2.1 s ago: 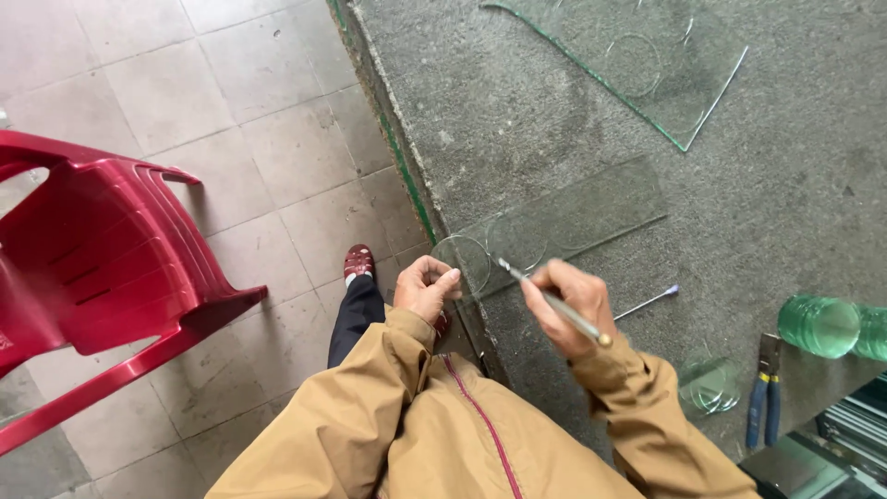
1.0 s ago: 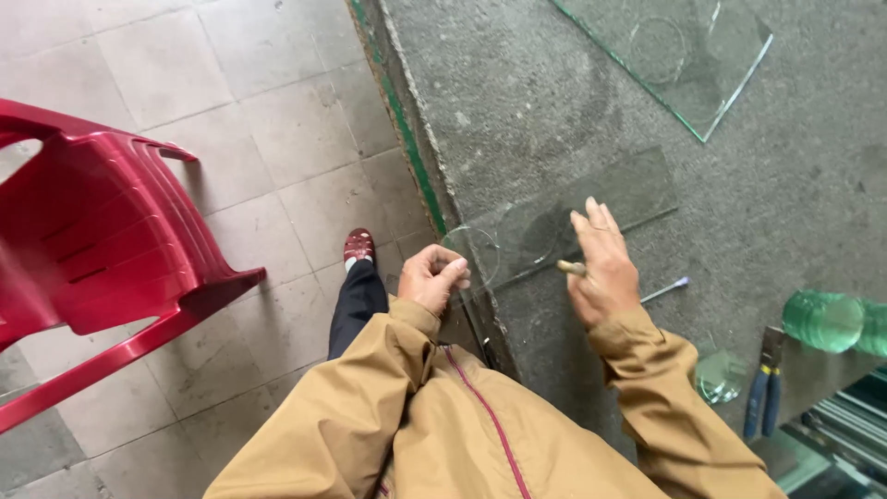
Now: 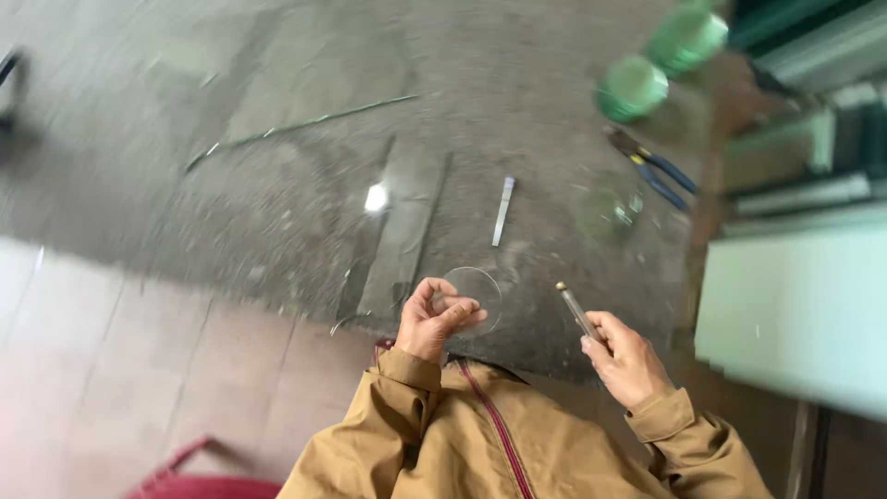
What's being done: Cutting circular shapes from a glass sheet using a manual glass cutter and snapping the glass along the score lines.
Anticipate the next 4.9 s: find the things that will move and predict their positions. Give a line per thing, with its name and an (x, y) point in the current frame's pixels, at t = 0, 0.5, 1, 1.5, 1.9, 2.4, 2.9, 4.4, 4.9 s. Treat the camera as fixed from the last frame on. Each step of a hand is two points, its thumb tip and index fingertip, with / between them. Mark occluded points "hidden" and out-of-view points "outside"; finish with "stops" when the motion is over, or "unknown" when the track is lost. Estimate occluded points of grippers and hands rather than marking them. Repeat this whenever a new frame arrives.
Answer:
brass-tipped glass cutter: (581, 316) (678, 391) (793, 378) (802, 367) (778, 355) (767, 352) (741, 350) (624, 376) (549, 425)
clear glass disc: (468, 301) (594, 318) (710, 324) (714, 318) (698, 310) (677, 307) (635, 293) (603, 212) (603, 212)
left hand: (471, 304)/(454, 295) (598, 316)/(581, 312) (723, 327)/(704, 322) (729, 314)/(714, 310) (709, 310)/(694, 307) (689, 302)/(672, 297) (645, 292)/(631, 285) (376, 473)/(376, 479) (384, 402)/(380, 401)
right hand: (585, 341)/(582, 323) (686, 418)/(684, 408) (796, 402)/(800, 396) (806, 388)/(806, 381) (784, 381)/(786, 374) (773, 374)/(774, 366) (748, 371)/(745, 364) (629, 398)/(629, 393) (544, 445)/(549, 441)

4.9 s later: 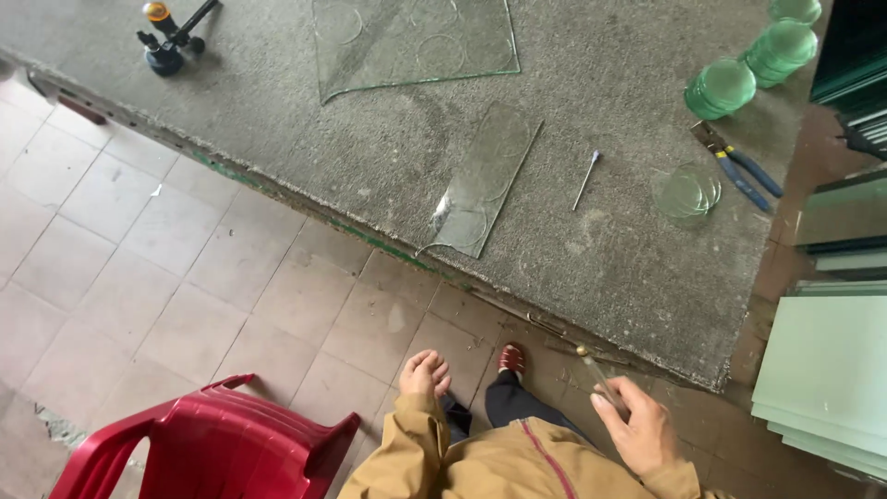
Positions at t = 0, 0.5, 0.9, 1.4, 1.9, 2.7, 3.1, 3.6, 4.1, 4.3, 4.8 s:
brass-tipped glass cutter: (603, 381) (592, 218) (552, 181) (529, 188) (523, 191) (485, 169) (485, 177) (520, 116) (500, 137) stops
narrow scored glass strip: (486, 184) (486, 184) (486, 184) (486, 175) (484, 172) (472, 171) (467, 171) (475, 175) (457, 191) stops
left hand: (436, 351)/(432, 352) (446, 303)/(436, 305) (451, 263)/(436, 277) (451, 247)/(425, 273) (452, 249)/(427, 274) (446, 253)/(423, 276) (444, 253)/(423, 275) (445, 258)/(428, 278) (438, 269)/(436, 276) stops
right hand: (596, 397)/(600, 398) (574, 227)/(561, 235) (526, 195)/(527, 195) (505, 199)/(510, 198) (499, 199)/(510, 200) (465, 180)/(473, 179) (466, 184)/(477, 186) (518, 131)/(526, 111) (497, 172)/(512, 143) stops

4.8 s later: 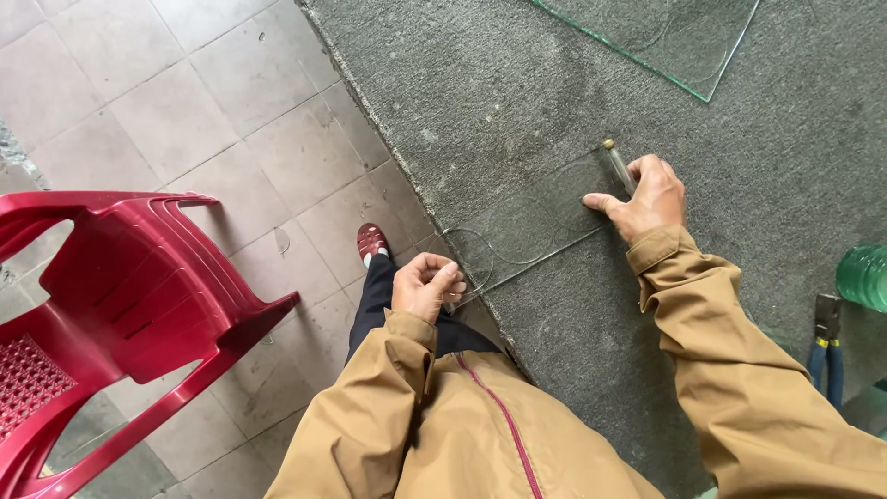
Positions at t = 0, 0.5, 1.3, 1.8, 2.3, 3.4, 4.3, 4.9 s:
brass-tipped glass cutter: (621, 169) (621, 170) (567, 330) (542, 364) (665, 405) stops
narrow scored glass strip: (534, 222) (542, 218) (589, 227) stops
clear glass disc: hidden (462, 262) (420, 288) (457, 328) hidden (604, 346) (515, 432) (510, 365)
blue-handled pliers: (826, 349) (826, 349) (826, 349) (826, 349) (826, 349) outside (465, 492) outside
left hand: (455, 264)/(452, 264) (450, 267)/(445, 267) (417, 302)/(412, 288) (474, 356)/(474, 339) (550, 331)/(548, 333) (606, 337)/(595, 333) (513, 424)/(508, 424) (507, 358)/(509, 356)
right hand: (586, 199)/(629, 177) (588, 199)/(629, 175) (529, 340)/(534, 333) (518, 363)/(517, 363) (770, 411)/(807, 406) outside outside outside

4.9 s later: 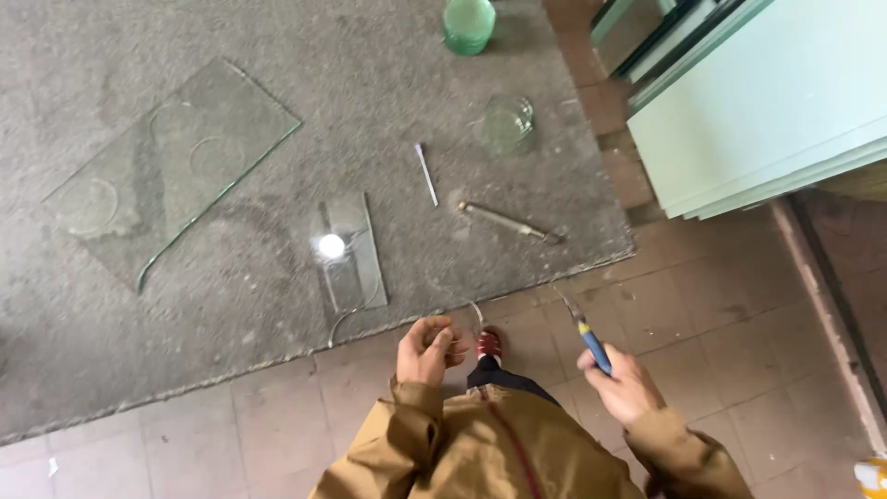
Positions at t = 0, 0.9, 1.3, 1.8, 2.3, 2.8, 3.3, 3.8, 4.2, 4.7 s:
brass-tipped glass cutter: (511, 223) (511, 223) (511, 223) (482, 206) (480, 215) (430, 234) (365, 263) (360, 281) (359, 296) (377, 296)
narrow scored glass strip: (348, 255) (348, 255) (348, 255) (348, 255) (351, 257) (337, 298) (337, 307) stops
clear glass disc: (455, 330) (498, 134) (507, 115) stops
blue-handled pliers: (586, 333) (554, 204) stops
left hand: (448, 330)/(450, 327) (493, 153)/(467, 148) (505, 128)/(483, 129) (390, 324)/(381, 329) (358, 304)/(363, 319) (343, 352)/(343, 359) (350, 341)/(355, 345) stops
right hand: (592, 374)/(584, 373) (553, 164)/(558, 118) (535, 134)/(537, 101) (475, 217)/(482, 205) (478, 223)/(483, 223) (407, 257)/(406, 256) (347, 286)/(352, 283) (343, 301)/(336, 299) (339, 316)/(342, 314) (353, 311)/(368, 308)

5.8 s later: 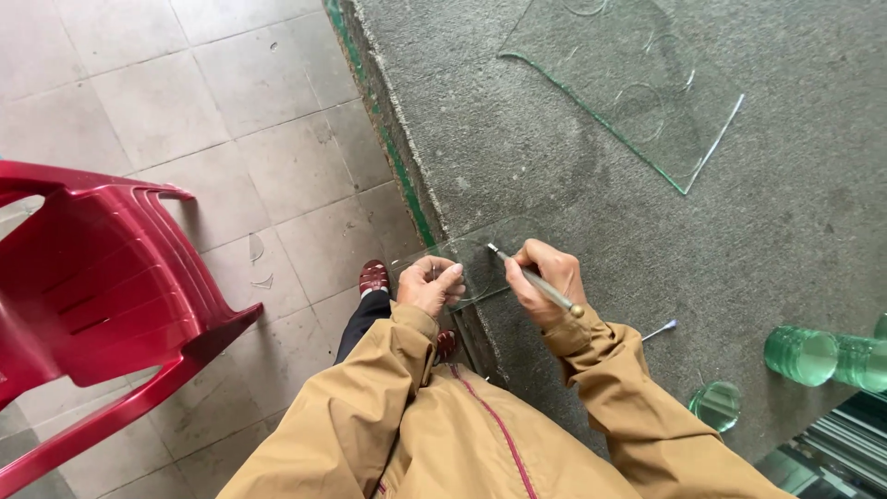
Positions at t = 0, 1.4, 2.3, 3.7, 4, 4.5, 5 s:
brass-tipped glass cutter: (536, 280) (525, 263) (575, 422) (714, 454) (654, 418) (593, 369) (564, 356)
narrow scored glass strip: (492, 259) (487, 256) (521, 259) (527, 243) (516, 266) (512, 287) (514, 289)
clear glass disc: hidden (436, 292) (450, 348) (692, 415) stops
left hand: (461, 266)/(456, 269) (437, 301)/(430, 296) (501, 397)/(493, 368) (495, 255)/(489, 246) (483, 286)/(468, 279) (468, 286)/(454, 288) (480, 288)/(465, 293)
right hand: (511, 260)/(516, 267) (525, 267)/(515, 241) (546, 420)/(540, 411) (715, 426)/(681, 418) (646, 396)/(630, 392) (573, 349)/(569, 346) (548, 329)/(555, 339)

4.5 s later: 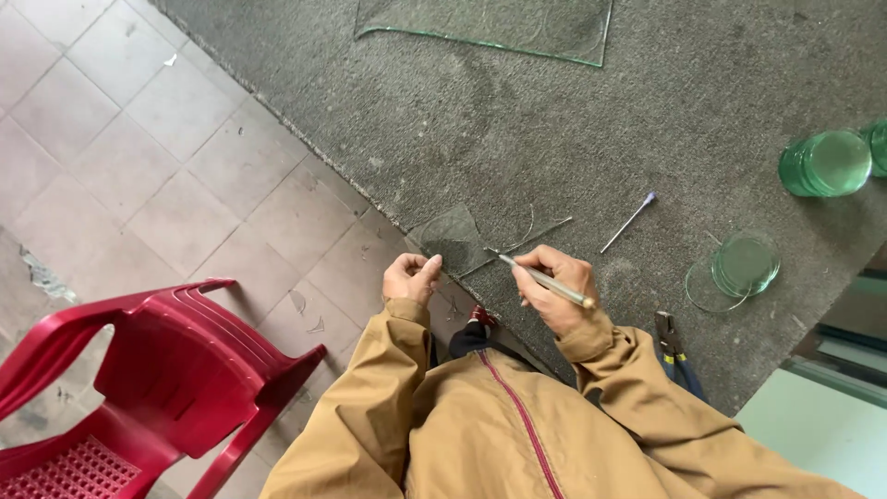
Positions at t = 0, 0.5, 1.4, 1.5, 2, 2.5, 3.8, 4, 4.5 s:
brass-tipped glass cutter: (542, 279) (518, 278) (489, 310) (476, 310) (404, 343) (401, 299) (665, 307) (768, 331) (761, 319)
narrow scored glass strip: (478, 238) (474, 240) (454, 283) (438, 287) hidden hidden hidden hidden hidden
clear glass disc: hidden hidden hidden hidden (331, 332) (350, 312) (604, 290) (734, 297) (721, 295)
left hand: (440, 256)/(431, 262) (447, 252)/(437, 263) (399, 296)/(390, 295) (386, 308)/(378, 307) (328, 353)/(323, 354) (342, 331)/(338, 326) (464, 325)/(466, 308) (452, 305)/(447, 299) (457, 300)/(451, 293)
right hand: (516, 268)/(511, 267) (494, 261)/(503, 267) (500, 316)/(497, 320) (486, 315)/(485, 321) (416, 347)/(417, 349) (411, 304)/(407, 305) (613, 311)/(636, 335) (735, 311)/(736, 315) (738, 302)/(728, 320)

